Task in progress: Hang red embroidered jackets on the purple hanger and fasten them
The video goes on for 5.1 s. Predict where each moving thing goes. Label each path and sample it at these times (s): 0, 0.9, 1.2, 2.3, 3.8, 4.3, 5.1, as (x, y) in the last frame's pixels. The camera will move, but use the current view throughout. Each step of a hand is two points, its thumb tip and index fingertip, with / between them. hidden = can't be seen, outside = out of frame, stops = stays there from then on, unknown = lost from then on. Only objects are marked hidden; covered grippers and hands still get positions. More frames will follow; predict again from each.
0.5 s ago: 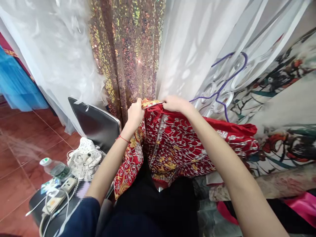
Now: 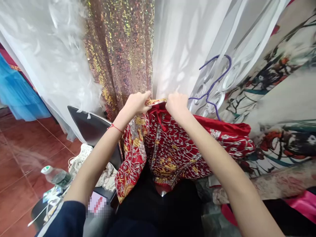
red and gold embroidered jacket: (133, 145) (156, 148) (155, 148) (156, 123) (141, 117) (136, 115) (139, 116)
left hand: (148, 105)/(146, 99) (197, 92)/(192, 104) (199, 91)/(195, 103) (161, 135)/(157, 128) (142, 110)/(137, 102) (137, 89)/(142, 76) (136, 88)/(135, 89)
right hand: (171, 100)/(168, 99) (210, 111)/(212, 121) (197, 110)/(202, 120) (216, 114)/(207, 121) (212, 115)/(210, 123) (224, 117)/(218, 123) (240, 121)/(230, 121)

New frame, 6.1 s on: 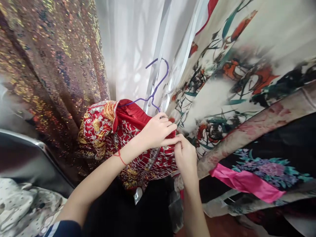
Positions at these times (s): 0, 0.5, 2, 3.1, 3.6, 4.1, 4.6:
red and gold embroidered jacket: (105, 128) (104, 125) (162, 120) (183, 128) (150, 133) (154, 152) (160, 154)
left hand: (182, 139)/(172, 134) (174, 137)/(162, 138) (190, 143)/(182, 134) (182, 129)/(180, 131) (182, 163)/(176, 163) (161, 160)/(166, 154) (154, 151)/(155, 149)
right hand: (179, 141)/(174, 143) (171, 147)/(167, 145) (224, 134)/(218, 151) (252, 151)/(246, 174) (175, 179)/(167, 175) (178, 133)/(177, 124) (185, 112)/(190, 118)

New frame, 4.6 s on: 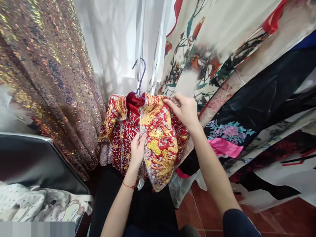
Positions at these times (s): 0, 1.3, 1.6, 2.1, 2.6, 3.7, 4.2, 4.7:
red and gold embroidered jacket: (151, 135) (140, 142) (141, 143) (139, 138) (133, 148) (136, 132) (139, 128) (141, 128)
left hand: (145, 133)/(147, 134) (133, 138)/(131, 142) (137, 150)/(136, 152) (115, 133)/(102, 130) (91, 130)/(82, 142) unknown
right hand: (164, 100)/(170, 104) (154, 138)/(165, 139) (162, 137)/(167, 133) (159, 123)/(165, 114) (120, 132)/(122, 122) (142, 162)/(142, 166) (146, 163)/(146, 165) (136, 165)/(137, 167)

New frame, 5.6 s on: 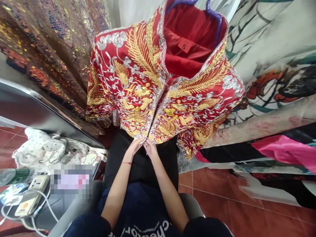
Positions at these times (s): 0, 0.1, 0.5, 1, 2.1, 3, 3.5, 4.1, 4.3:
red and gold embroidered jacket: (160, 92) (160, 92) (164, 92) (167, 94) (162, 95) (158, 96) (159, 97) (158, 99) (158, 101)
right hand: (145, 140)/(147, 139) (145, 140)/(148, 140) (146, 141)/(147, 137) (147, 139)/(148, 138) (141, 140)/(143, 143) (143, 138)/(142, 142) (144, 136)/(144, 140) (153, 118)/(149, 123) (152, 118)/(149, 124)

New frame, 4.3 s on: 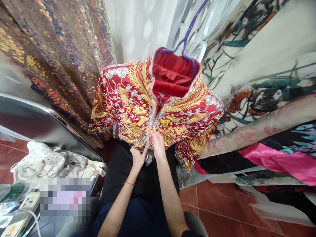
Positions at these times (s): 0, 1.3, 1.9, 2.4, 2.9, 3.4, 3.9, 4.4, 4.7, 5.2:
left hand: (147, 146)/(140, 145) (146, 136)/(144, 140) (156, 96)/(152, 98) (116, 69)/(117, 69) (115, 65)/(111, 76) (115, 74)/(112, 87) (110, 80)/(107, 81) (151, 110)/(140, 90) (154, 116)/(140, 97) (152, 80)/(140, 67)
right hand: (150, 131)/(148, 136) (158, 102)/(149, 110) (156, 101)/(155, 119) (207, 102)/(208, 96) (205, 95)/(208, 107) (202, 94)/(207, 96) (202, 95)/(205, 94) (166, 106)/(187, 89) (163, 105)/(181, 90) (163, 110)/(171, 103)

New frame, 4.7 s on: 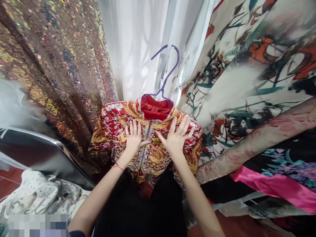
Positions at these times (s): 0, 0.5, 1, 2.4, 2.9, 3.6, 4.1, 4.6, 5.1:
red and gold embroidered jacket: (147, 138) (148, 138) (150, 142) (151, 137) (152, 135) (151, 136) (154, 140) (156, 142) (163, 145)
left hand: (151, 140)/(139, 123) (147, 113)/(137, 103) (143, 107)/(138, 114) (144, 162)/(141, 165) (141, 165)/(140, 168) (137, 169)/(136, 172) (128, 160)/(125, 156) (126, 128)/(119, 120) (89, 103)/(92, 98)
right hand: (158, 131)/(173, 118) (157, 137)/(164, 131) (153, 126)/(149, 133) (144, 164)/(145, 172) (143, 169)/(140, 173) (142, 174)/(140, 177) (153, 154)/(150, 157) (167, 116)/(170, 122) (169, 117)/(174, 124)

